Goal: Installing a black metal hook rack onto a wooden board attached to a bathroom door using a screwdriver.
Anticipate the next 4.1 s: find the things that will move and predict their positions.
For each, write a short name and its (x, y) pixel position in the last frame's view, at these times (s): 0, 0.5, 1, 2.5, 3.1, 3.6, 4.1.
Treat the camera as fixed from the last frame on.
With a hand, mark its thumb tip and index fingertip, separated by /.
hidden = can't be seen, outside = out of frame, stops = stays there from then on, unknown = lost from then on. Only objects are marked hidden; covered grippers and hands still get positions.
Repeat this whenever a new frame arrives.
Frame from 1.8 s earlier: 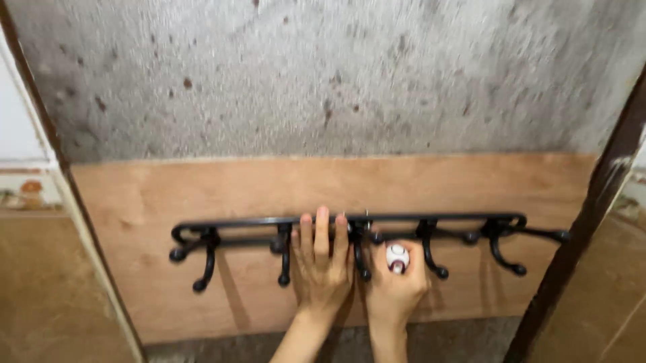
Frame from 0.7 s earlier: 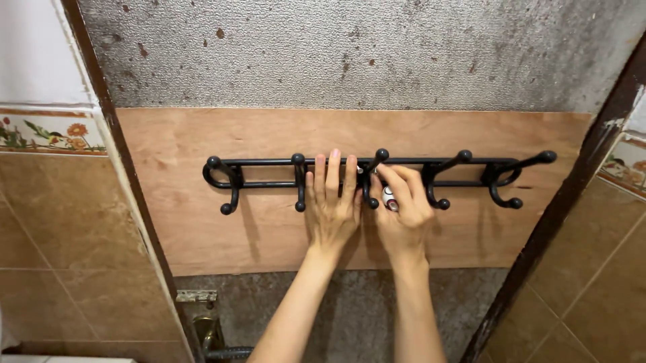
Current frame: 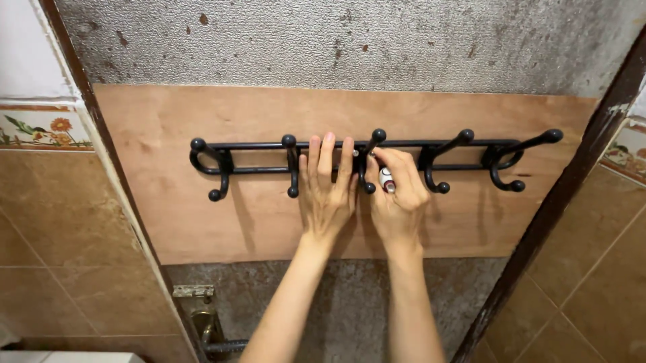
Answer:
stars-and-stripes screwdriver: (387, 179) (392, 184) (392, 181) (463, 227) (462, 231) (407, 245) (434, 234)
small silver screw: (371, 154) (372, 156) (375, 155) (352, 157) (355, 157) (349, 155) (349, 163)
right hand: (369, 159)/(378, 149) (371, 163)/(381, 151) (374, 159)/(381, 151) (460, 253)/(565, 231) (574, 302)/(549, 240) (397, 295)/(445, 272) (439, 269)/(449, 223)

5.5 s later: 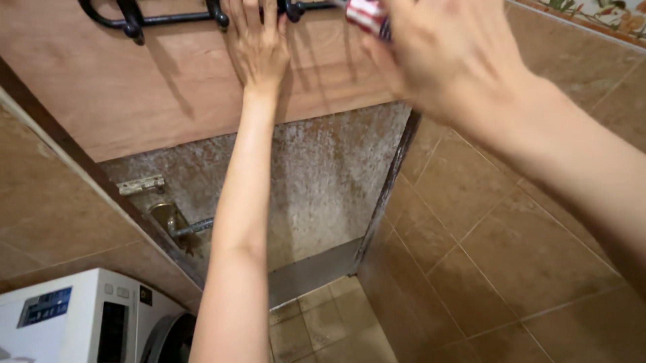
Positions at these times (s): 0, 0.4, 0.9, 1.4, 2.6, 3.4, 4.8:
stars-and-stripes screwdriver: (365, 14) (354, 23) (349, 20) (355, 8) (344, 21) (337, 28) (343, 2)
right hand: (391, 45)/(386, 1) (392, 41)/(384, 16) (384, 37)/(391, 15) (385, 32)/(396, 0) (348, 43)/(383, 25) (343, 58)/(367, 25) (413, 21)/outside

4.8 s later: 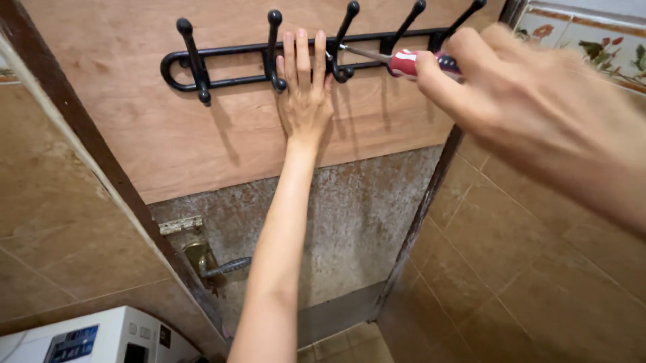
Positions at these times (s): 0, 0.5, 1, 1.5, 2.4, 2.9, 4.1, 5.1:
stars-and-stripes screwdriver: (406, 64) (432, 68) (413, 59) (409, 48) (413, 75) hidden (417, 64) (392, 72)
right hand: (477, 80)/(454, 52) (455, 96)/(492, 66) (454, 84)/(456, 53) (473, 50)/(462, 25) (446, 104)/(469, 69) unknown

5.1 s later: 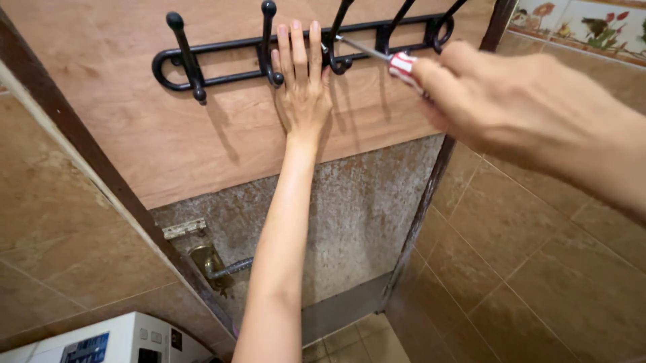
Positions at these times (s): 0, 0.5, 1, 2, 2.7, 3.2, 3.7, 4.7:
stars-and-stripes screwdriver: (401, 67) (416, 49) (433, 58) (434, 50) (433, 54) (417, 65) (411, 68) (429, 40)
small silver screw: (339, 38) (334, 39) (336, 36) (338, 34) (337, 34) (334, 35) (329, 33) (324, 33)
right hand: (431, 97)/(435, 59) (428, 53)/(458, 45) (454, 68)/(480, 61) (443, 73)/(480, 68) (467, 78)/(478, 52) (447, 54)/(467, 78) (437, 98)/(464, 72) (443, 45)/(472, 38)

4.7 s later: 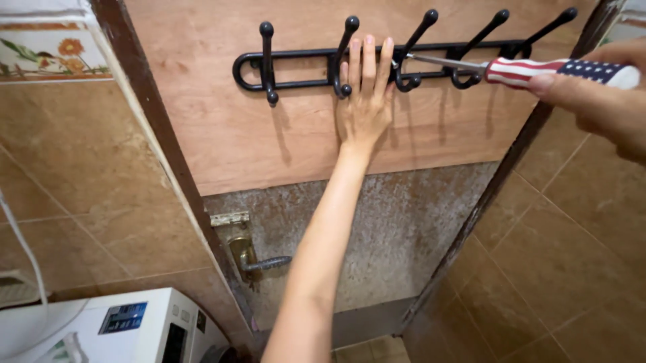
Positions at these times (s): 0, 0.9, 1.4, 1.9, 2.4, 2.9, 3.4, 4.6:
stars-and-stripes screwdriver: (520, 74) (520, 99) (499, 100) (524, 87) (527, 78) (502, 87) (521, 76) (528, 83)
right hand: (537, 81)/(568, 76) (570, 91)/(600, 97) (565, 128)/(543, 89) (541, 120)/(575, 95) (583, 49)/(571, 94) (533, 118)/(565, 102) (549, 118)/(572, 70) (564, 88)/(574, 109)

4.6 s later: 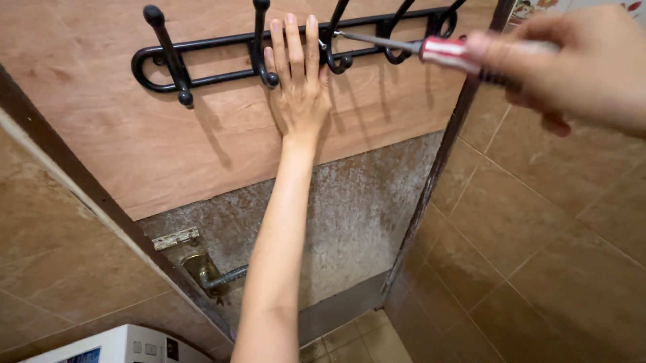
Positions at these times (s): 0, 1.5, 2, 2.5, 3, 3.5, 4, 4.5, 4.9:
stars-and-stripes screwdriver: (446, 52) (476, 70) (413, 85) (403, 73) (400, 76) (395, 77) (395, 66) (374, 57) (383, 50)
small silver screw: (323, 44) (323, 44) (323, 44) (314, 46) (312, 46) (313, 39) (314, 38) (308, 39) (309, 42)
left hand: (321, 61)/(310, 25) (321, 64)/(307, 23) (315, 62)/(303, 19) (316, 61)/(299, 19) (316, 60)/(299, 20) (311, 62)/(298, 20) (314, 57)/(298, 26) (304, 51)/(302, 28) (298, 42)/(298, 36)
right hand: (477, 54)/(490, 74) (499, 84)/(502, 70) (450, 124)/(442, 72) (437, 106)/(428, 64) (437, 116)/(430, 65) (428, 116)/(422, 72) (432, 106)/(445, 57) (404, 92)/(426, 56) (401, 76)/(442, 47)

